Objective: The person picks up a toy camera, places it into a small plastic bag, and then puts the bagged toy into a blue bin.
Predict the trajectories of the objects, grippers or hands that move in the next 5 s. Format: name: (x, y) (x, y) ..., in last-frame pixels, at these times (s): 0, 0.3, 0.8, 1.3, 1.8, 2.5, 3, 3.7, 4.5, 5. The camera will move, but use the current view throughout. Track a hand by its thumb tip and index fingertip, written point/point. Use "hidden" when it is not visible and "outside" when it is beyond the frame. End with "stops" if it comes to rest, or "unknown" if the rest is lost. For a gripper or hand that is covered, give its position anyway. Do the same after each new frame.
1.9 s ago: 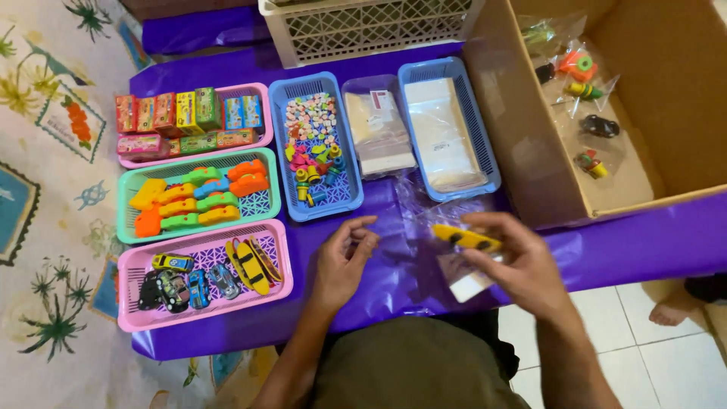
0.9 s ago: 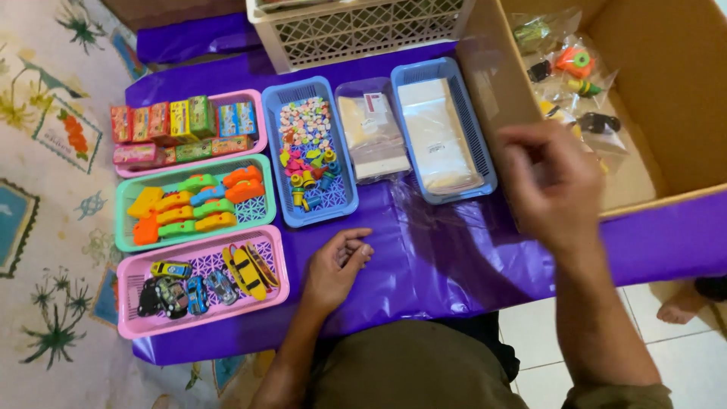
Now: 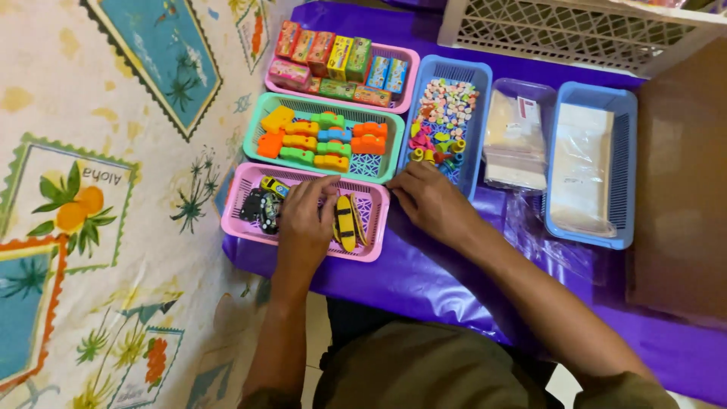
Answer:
small clear plastic bag: hidden hidden (513, 135) (515, 138) (513, 137) (525, 164) (475, 243) (479, 256) (466, 263) (458, 257)
left hand: (333, 195)/(338, 176) (376, 211)/(380, 197) (461, 246)/(472, 236) (453, 244)/(463, 236) (455, 242)/(462, 234) (456, 241)/(466, 222) (465, 255)/(456, 213) (462, 261)/(456, 222) (455, 274)/(459, 247) (444, 260)/(461, 246)
right hand: (394, 193)/(390, 187) (417, 194)/(410, 188) (534, 167)/(523, 160) (520, 166)/(514, 162) (518, 163)/(518, 158) (543, 178)/(540, 176) (506, 256)/(502, 233) (493, 260)/(500, 241) (474, 272)/(476, 253) (465, 244)/(466, 239)

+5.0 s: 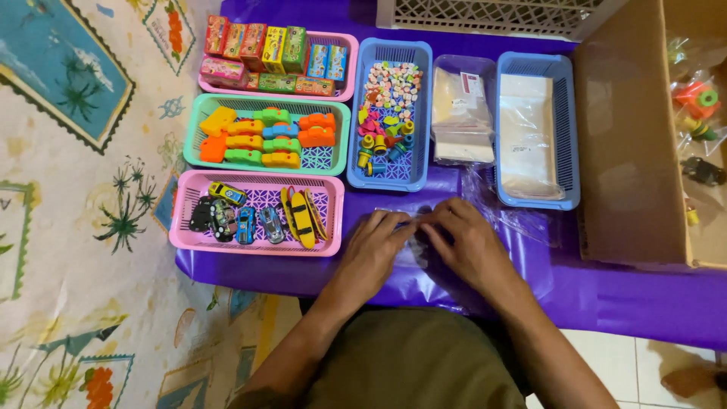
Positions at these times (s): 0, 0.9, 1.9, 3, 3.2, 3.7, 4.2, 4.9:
small clear plastic bag: (413, 241) (435, 258) stops
orange toy camera with green lens: (316, 137) (315, 139) (442, 232) (459, 236) (456, 237) (451, 236) (454, 231) (456, 232)
left hand: (404, 246)/(419, 229) (307, 192)/(304, 172) (427, 234)/(425, 221) (448, 247)/(439, 211) (444, 247)/(431, 201) (438, 246)/(429, 204) (446, 252)/(427, 198) (448, 255)/(426, 197)
right hand: (422, 227)/(422, 222) (323, 146)/(326, 129) (448, 243)/(459, 224) (461, 246)/(471, 249) (456, 252)/(470, 229) (455, 248)/(455, 224) (448, 244)/(468, 221) (450, 242)/(464, 217)

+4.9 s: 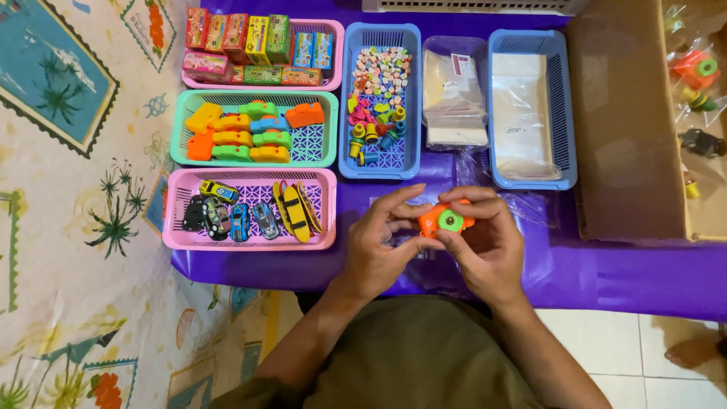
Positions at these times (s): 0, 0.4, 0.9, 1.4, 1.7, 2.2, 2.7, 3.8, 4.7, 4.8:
small clear plastic bag: (425, 250) (425, 250) (425, 250) (425, 250) (425, 250) (425, 250) (425, 250) (425, 250) (409, 224) (408, 223)
orange toy camera with green lens: (446, 219) (445, 218) (440, 217) (442, 217) (439, 219) (440, 219) (437, 219) (431, 208) (441, 230) (442, 229)
left hand: (441, 243)/(415, 185) (440, 240)/(416, 185) (437, 239)/(407, 181) (438, 239)/(408, 180) (436, 242)/(403, 176) (433, 240)/(402, 175) (429, 233)/(404, 173) (429, 223)/(401, 167) (412, 233)/(411, 229) (412, 232)/(411, 229)
right hand: (442, 230)/(455, 204) (440, 229)/(451, 204) (437, 228)/(448, 202) (439, 227)/(452, 203) (450, 224)/(440, 195) (443, 230)/(447, 199) (440, 229)/(439, 204) (452, 217)/(457, 185) (445, 222)/(438, 210) (447, 220)/(440, 208)

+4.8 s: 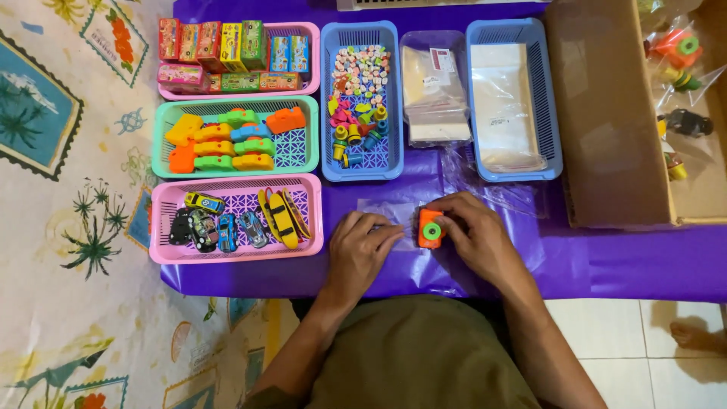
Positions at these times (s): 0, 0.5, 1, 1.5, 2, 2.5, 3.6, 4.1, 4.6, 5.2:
small clear plastic bag: (395, 225) (405, 225) (402, 223) (401, 222) (402, 222) (402, 224) (413, 211) (412, 212) (409, 213) (405, 222)
orange toy camera with green lens: (431, 228) (456, 224) (436, 235) (429, 236) (423, 231) (419, 232) (418, 231) (414, 220) (411, 215) (409, 211)
left hand: (401, 233)/(400, 230) (406, 236)/(407, 235) (405, 232)/(407, 229) (405, 234)/(407, 229) (406, 235)/(410, 229) (419, 249)/(418, 220) (415, 255)/(402, 198) stops
right hand: (435, 219)/(427, 208) (467, 209)/(459, 200) (442, 223)/(438, 215) (435, 261)/(433, 225) (424, 253)/(428, 223) (430, 240)/(430, 216) (426, 245)/(427, 221) (419, 235)/(420, 196) (415, 234)/(416, 192) (418, 222)/(414, 191)

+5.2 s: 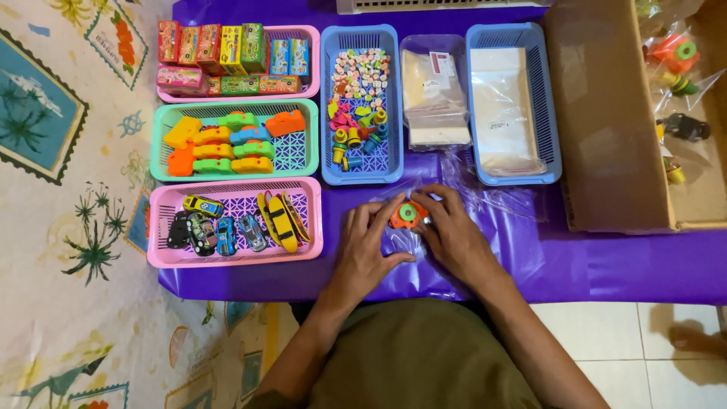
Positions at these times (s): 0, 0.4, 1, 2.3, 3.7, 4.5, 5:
left hand: (415, 263)/(402, 196) (414, 264)/(402, 194) (414, 264)/(401, 195) (414, 268)/(401, 193) (401, 238)/(405, 208) (397, 231)/(402, 203) (398, 232)/(409, 216)
right hand: (417, 225)/(413, 194) (414, 223)/(424, 207) (414, 219)/(421, 203) (409, 223)/(419, 208) (414, 217)/(416, 208) (418, 217)/(422, 208) (421, 217)/(424, 207)

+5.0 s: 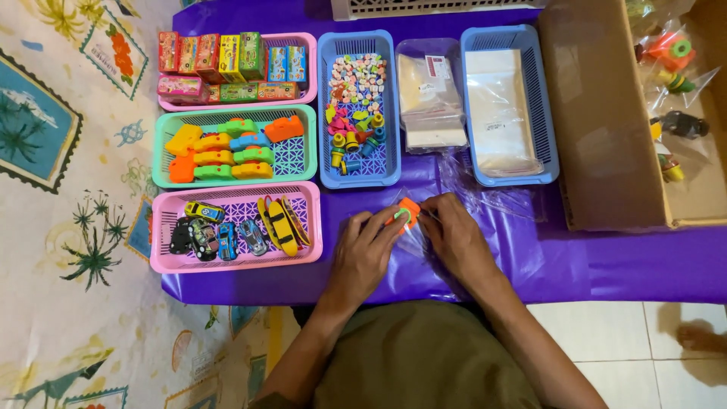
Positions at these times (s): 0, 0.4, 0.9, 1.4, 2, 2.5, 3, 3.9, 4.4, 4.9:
left hand: (397, 234)/(408, 217) (395, 234)/(411, 216) (404, 238)/(399, 201) (403, 239)/(391, 193) (401, 238)/(389, 192) (406, 247)/(390, 193) (408, 252)/(390, 194) (400, 240)/(384, 188) (400, 232)/(382, 189) (390, 223)/(389, 192)
right hand: (420, 218)/(423, 208) (422, 216)/(425, 207) (413, 229)/(421, 205) (407, 232)/(409, 204) (403, 233)/(406, 203) (401, 235)/(407, 202) (401, 237)/(408, 203) (405, 230)/(408, 204) stops

